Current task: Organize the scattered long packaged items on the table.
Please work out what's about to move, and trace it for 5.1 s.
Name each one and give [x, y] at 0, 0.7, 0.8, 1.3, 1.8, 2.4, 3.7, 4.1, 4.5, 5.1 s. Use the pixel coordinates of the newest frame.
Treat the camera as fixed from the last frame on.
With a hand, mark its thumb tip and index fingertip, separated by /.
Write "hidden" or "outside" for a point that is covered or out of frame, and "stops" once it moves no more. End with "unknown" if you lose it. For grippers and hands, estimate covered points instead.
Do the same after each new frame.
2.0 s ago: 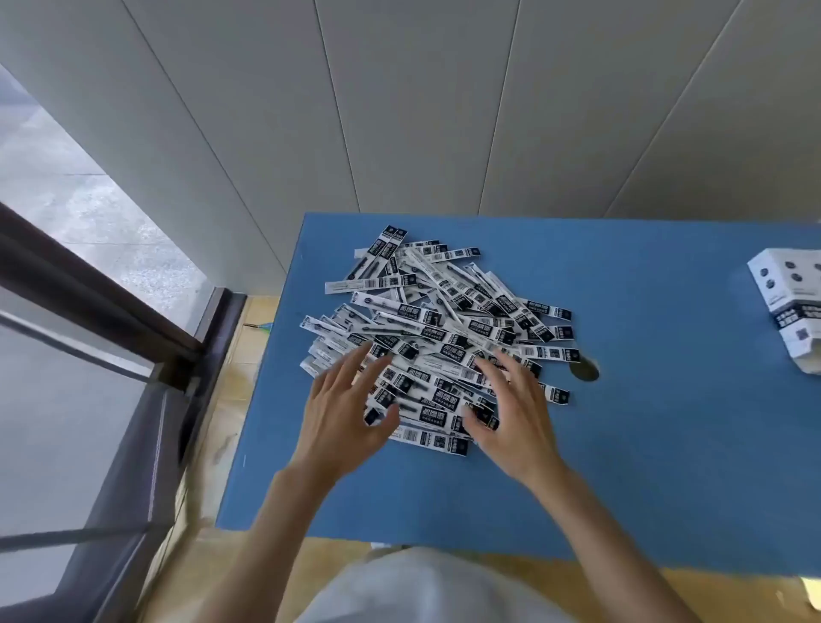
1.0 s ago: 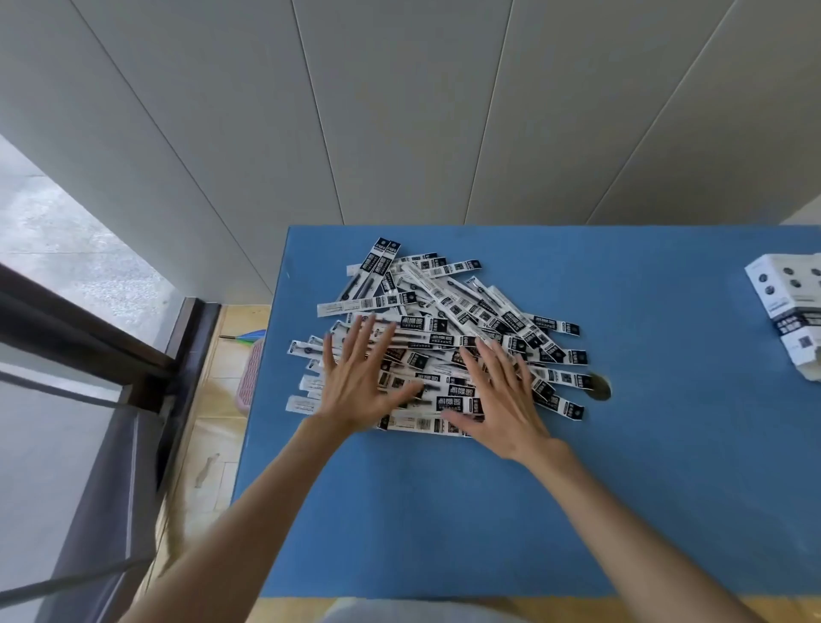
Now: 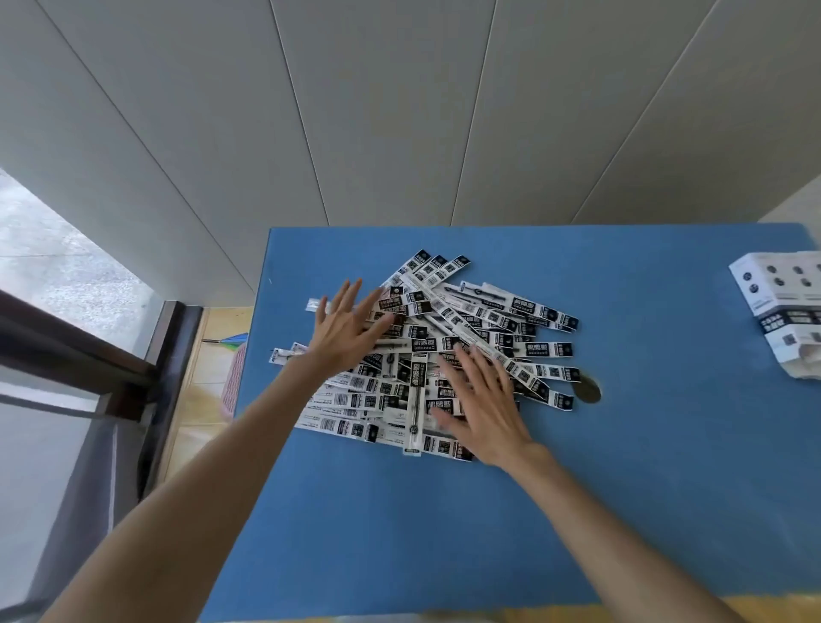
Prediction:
pile of black-and-white packaged pen refills: [430, 353] [419, 357] [419, 359] [417, 366] [418, 364] [423, 361] [433, 369] [425, 378] [428, 385] [416, 350]
left hand: [389, 313]/[381, 285] [384, 382]/[344, 352] [389, 380]/[348, 355] [354, 363]/[324, 330] [379, 394]/[351, 371] [365, 313]/[347, 293] [409, 278]/[417, 260] [438, 300]/[429, 298] [405, 315]/[388, 283] [395, 368]/[363, 320]
right hand: [433, 404]/[445, 354] [443, 374]/[466, 338] [437, 376]/[462, 340] [453, 455]/[488, 394] [453, 418]/[474, 384] [503, 323]/[519, 300] [421, 406]/[429, 362] [426, 399]/[431, 357] [451, 441]/[481, 376] [406, 421]/[444, 355]

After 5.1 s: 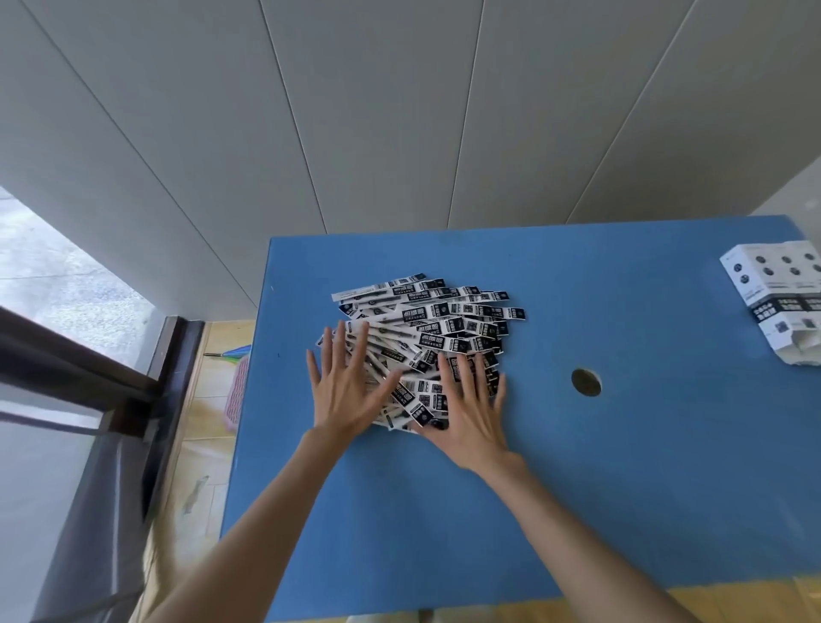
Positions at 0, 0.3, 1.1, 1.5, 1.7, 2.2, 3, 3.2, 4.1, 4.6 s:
pile of black-and-white packaged pen refills: [417, 349] [416, 354] [389, 335] [387, 343] [384, 340] [375, 338] [384, 343] stops
left hand: [398, 367]/[364, 322] [399, 419]/[361, 353] [360, 382]/[327, 333] [348, 288]/[331, 263] [374, 301]/[357, 275] [329, 353]/[295, 323] [361, 416]/[344, 341] [361, 411]/[340, 342] [369, 426]/[351, 360] [372, 431]/[366, 393]
right hand: [410, 420]/[445, 353] [438, 408]/[465, 351] [407, 346]/[437, 314] [417, 306]/[446, 279] [395, 310]/[422, 293] [399, 366]/[442, 332] [434, 395]/[451, 352] [442, 404]/[459, 361] [452, 408]/[466, 371] [456, 412]/[469, 376]

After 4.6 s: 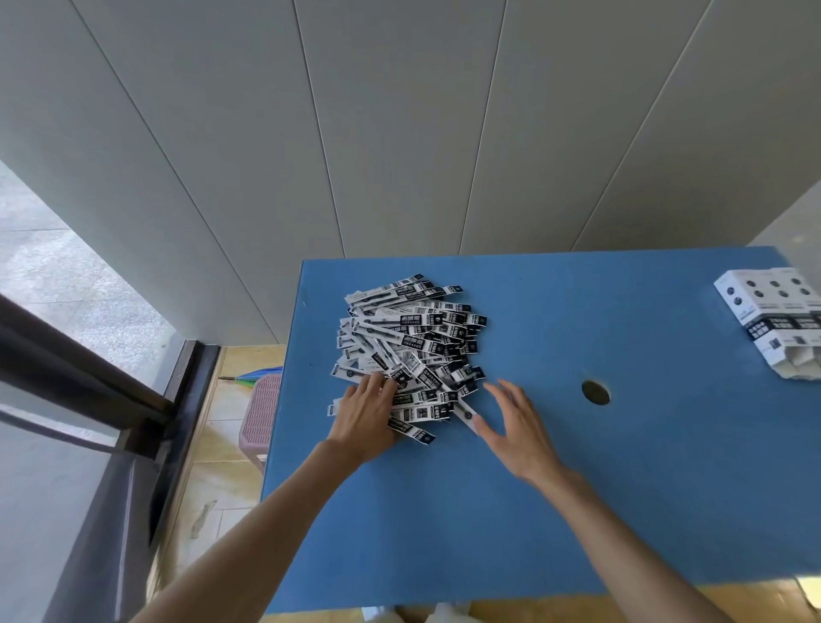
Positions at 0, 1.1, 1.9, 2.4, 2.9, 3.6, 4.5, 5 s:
bundle of packaged pen refills: hidden [365, 329] [385, 347] [357, 334] [306, 375] [395, 409] [350, 382] [298, 395]
left hand: [397, 433]/[390, 397] [375, 352]/[370, 366] [366, 380]/[364, 365] [355, 361]/[344, 361] [342, 375]/[328, 383] [410, 428]/[399, 398] [373, 397]/[361, 396] [346, 410]/[331, 405]
right hand: [476, 414]/[487, 382] [467, 396]/[477, 365] [473, 383]/[483, 355] [461, 388]/[470, 359] [423, 384]/[431, 352] [464, 395]/[473, 367] [461, 397]/[471, 368] [424, 389]/[435, 359]

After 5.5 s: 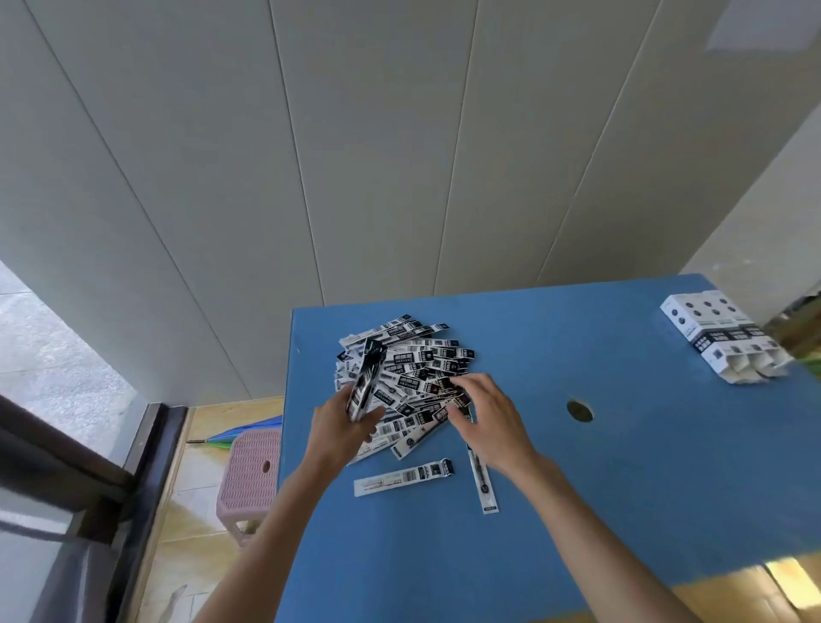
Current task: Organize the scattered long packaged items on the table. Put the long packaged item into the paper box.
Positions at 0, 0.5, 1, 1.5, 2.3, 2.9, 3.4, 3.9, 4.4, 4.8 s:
bundle of packaged pen refills: [363, 385] [618, 385] outside outside [791, 328] [740, 318] [797, 313] stops
white and black paper box: [702, 340] [702, 340] [702, 340] [702, 340] [702, 340] [702, 340] [702, 340] [692, 343] [679, 317] [656, 326]
left hand: [382, 410]/[372, 403] [518, 401]/[521, 397] [695, 457]/[697, 445] [714, 426]/[714, 416] [648, 354]/[652, 343] [640, 361]/[625, 326] [689, 341]/[704, 319] [673, 353]/[703, 329] [683, 329]/[687, 300] [680, 334]/[661, 332]
right hand: [450, 400]/[453, 376] [631, 414]/[637, 388] outside outside [800, 357]/[780, 340] [790, 343]/[772, 327] [786, 340]/[768, 326] [795, 339]/[776, 325] [784, 327]/[764, 317] [740, 345]/[721, 331]

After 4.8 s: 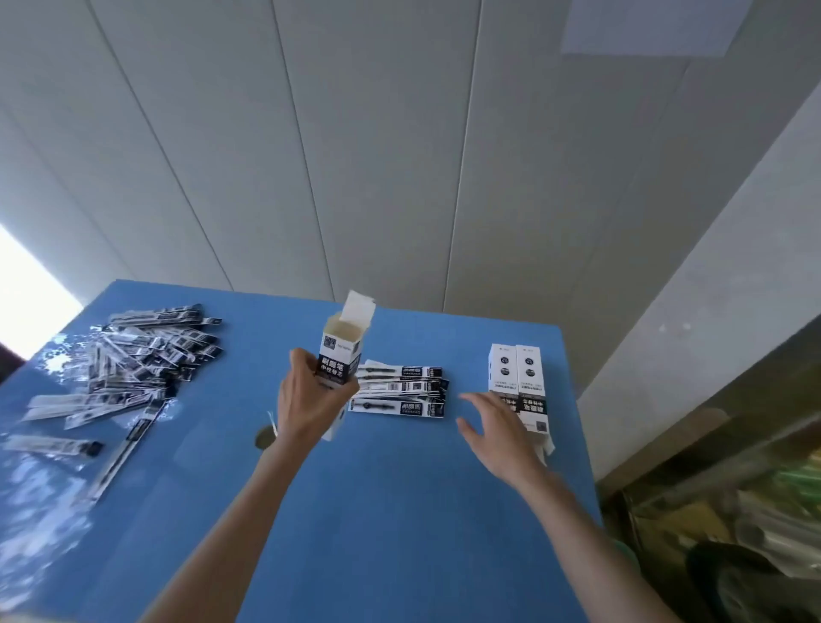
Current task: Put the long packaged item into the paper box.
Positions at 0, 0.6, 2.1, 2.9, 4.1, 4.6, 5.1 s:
bundle of packaged pen refills: [398, 389] [378, 387] [397, 391] stops
white and black paper box: [336, 365] [297, 409] [332, 422] [335, 427] [364, 431] [368, 430] [339, 430]
few long packaged pen refills: hidden hidden [409, 398] [421, 388] [434, 349] [400, 376] hidden
left hand: [354, 380]/[319, 371] [317, 427]/[300, 416] [350, 448]/[334, 429] [353, 453]/[336, 435] [379, 460]/[362, 437] [385, 455]/[368, 433] [354, 455]/[336, 438]
right hand: [460, 416]/[461, 394] [415, 397]/[411, 381] [424, 405]/[430, 395] [432, 383]/[437, 374] [452, 323]/[451, 329] [406, 353]/[406, 351] [431, 433]/[432, 430]

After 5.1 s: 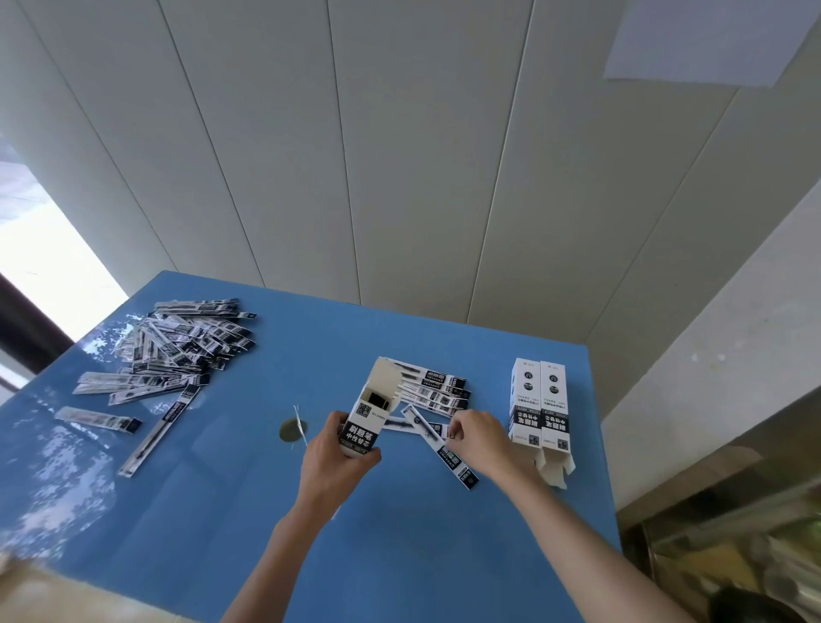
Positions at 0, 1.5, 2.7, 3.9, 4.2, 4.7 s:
bundle of packaged pen refills: [427, 388] [427, 388] [427, 388] [427, 388] [411, 372] [411, 370]
white and black paper box: [362, 428] [341, 439] [375, 438] [352, 428] [345, 425] [345, 422]
few long packaged pen refills: [440, 447] [420, 425] [431, 363] hidden hidden hidden
left hand: [375, 454]/[359, 435] [356, 467]/[341, 447] [389, 465]/[374, 439] [365, 453]/[351, 431] [357, 449]/[344, 428] [357, 447]/[344, 426]
right hand: [451, 440]/[451, 437] [434, 430]/[417, 434] [429, 354]/[434, 374] [443, 404]/[441, 403] [437, 383]/[438, 378] [430, 397]/[433, 384]

